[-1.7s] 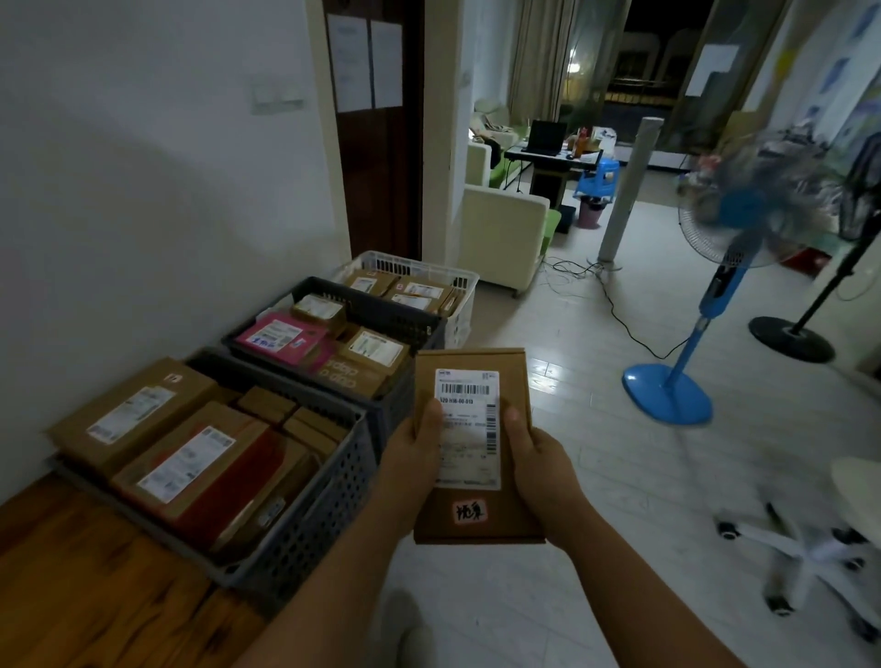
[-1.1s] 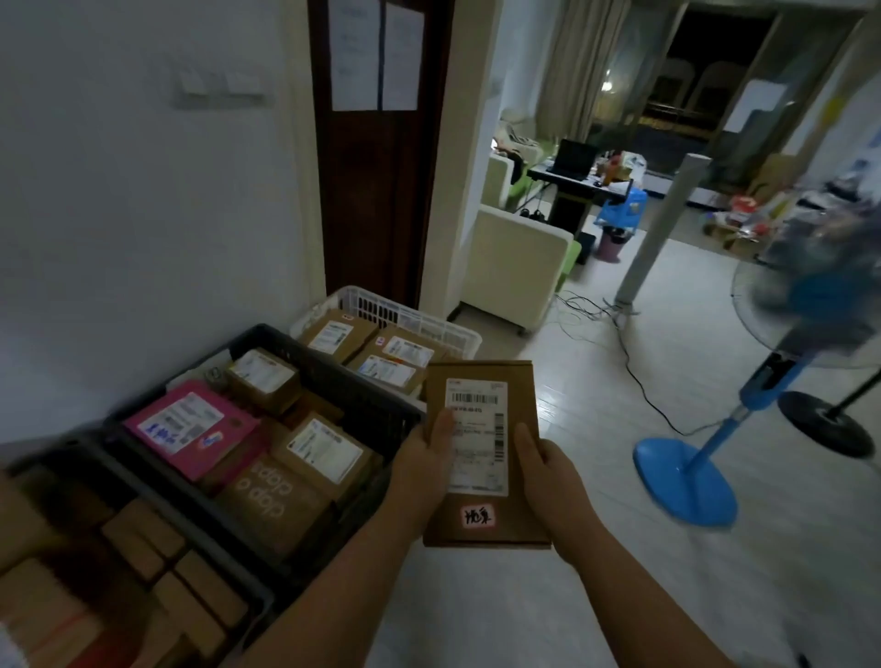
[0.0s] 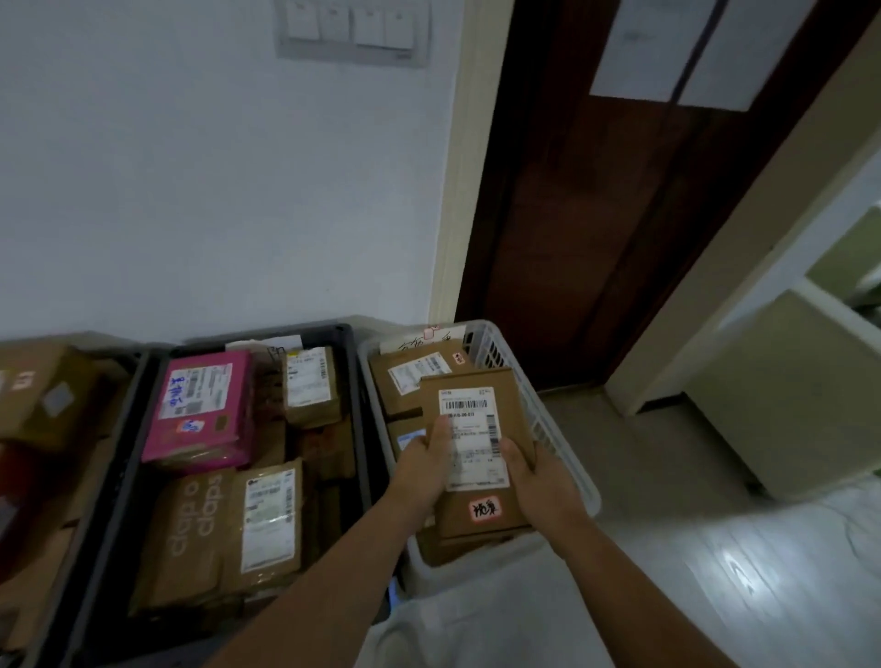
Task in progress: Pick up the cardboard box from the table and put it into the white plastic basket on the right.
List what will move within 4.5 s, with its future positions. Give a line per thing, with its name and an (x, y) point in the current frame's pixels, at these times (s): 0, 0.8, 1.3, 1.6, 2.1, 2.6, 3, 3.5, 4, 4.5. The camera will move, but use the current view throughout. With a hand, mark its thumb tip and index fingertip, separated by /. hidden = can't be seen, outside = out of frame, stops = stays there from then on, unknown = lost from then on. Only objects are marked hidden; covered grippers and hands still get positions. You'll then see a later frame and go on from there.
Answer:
flat cardboard box with black-lettered sticker: (476, 452) (502, 427) (495, 433) (495, 433) (495, 432) (500, 426) hidden hidden hidden hidden
left hand: (449, 417)/(463, 438) (476, 457)/(446, 430) (490, 469)/(457, 432) (486, 478)/(455, 435) (482, 469)/(451, 430) (365, 436)/(325, 410) outside unknown
right hand: (505, 436)/(505, 444) (514, 420)/(520, 431) (505, 432)/(511, 430) (503, 437)/(516, 412) (491, 448)/(488, 422) (372, 401)/(376, 373) outside outside unknown

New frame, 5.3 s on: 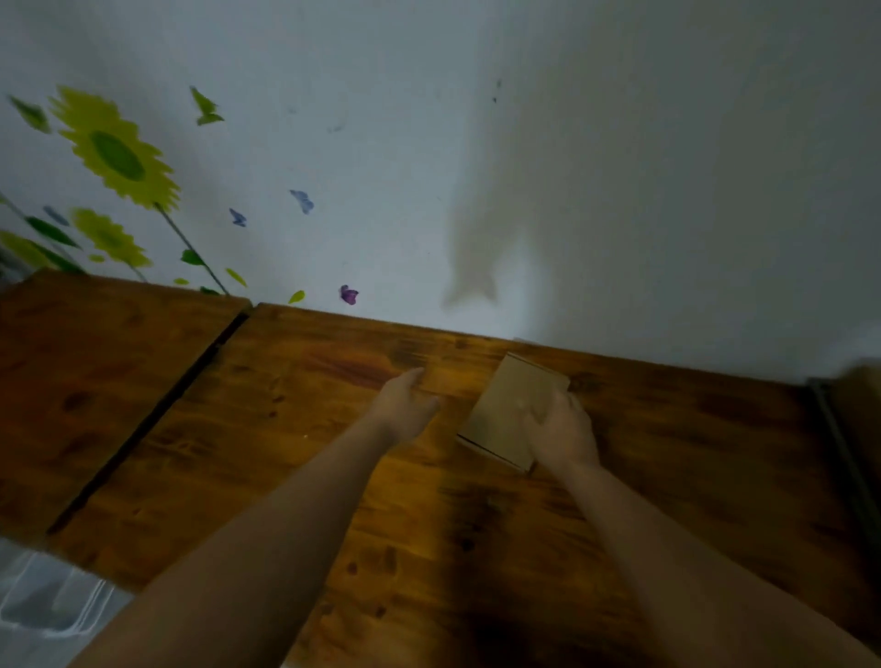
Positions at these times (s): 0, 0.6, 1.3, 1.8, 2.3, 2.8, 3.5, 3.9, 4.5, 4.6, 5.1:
flat cardboard box with blue-lettered sticker: (512, 410) (521, 411) (424, 345) (426, 289) (456, 271) (414, 280) (421, 277) (412, 278) (432, 290) (438, 293) (483, 330)
left hand: (441, 392)/(419, 363) (488, 407)/(469, 397) (385, 326)/(396, 334) (364, 265)/(396, 267) (427, 257)/(452, 239) (395, 260)/(392, 230) (353, 242)/(372, 233) (304, 232)/(370, 249) (344, 244)/(389, 272) (346, 246)/(400, 276) (407, 279)/(452, 310)
right hand: (520, 399)/(552, 389) (524, 423)/(568, 420) (428, 347)/(480, 337) (406, 276)/(433, 278) (444, 263)/(451, 249) (446, 281)/(414, 280) (457, 252)/(461, 264) (455, 260)/(443, 283) (479, 273)/(453, 293) (484, 278)/(460, 293) (535, 316)/(509, 331)

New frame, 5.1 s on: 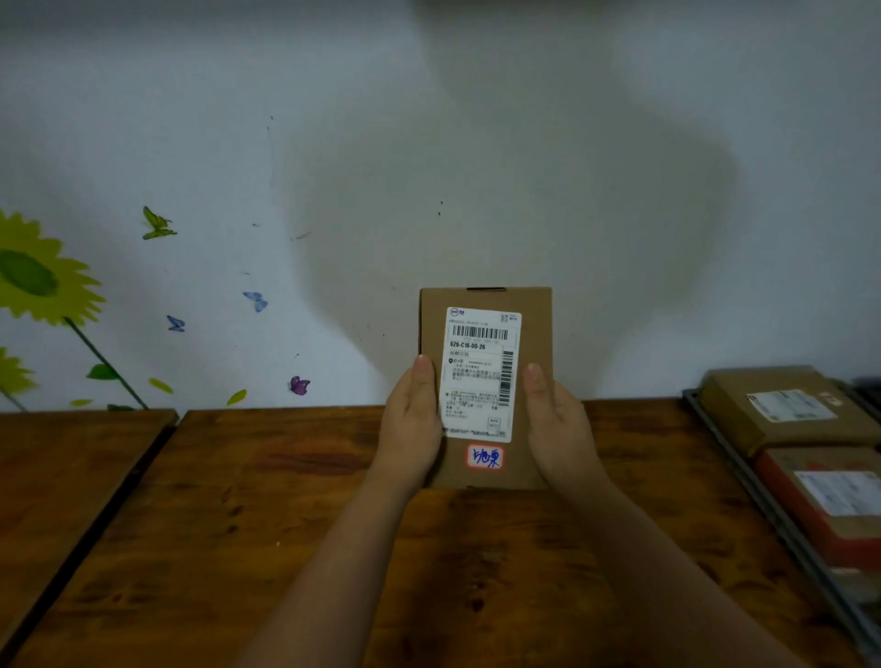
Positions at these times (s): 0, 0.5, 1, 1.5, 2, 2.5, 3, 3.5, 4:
flat cardboard box with blue-lettered sticker: (485, 387) (634, 498) outside hidden outside outside outside outside outside
left hand: (427, 355)/(461, 374) (571, 443)/(603, 468) outside outside outside outside outside outside outside
right hand: (529, 368)/(506, 384) (699, 490)/(656, 518) outside unknown

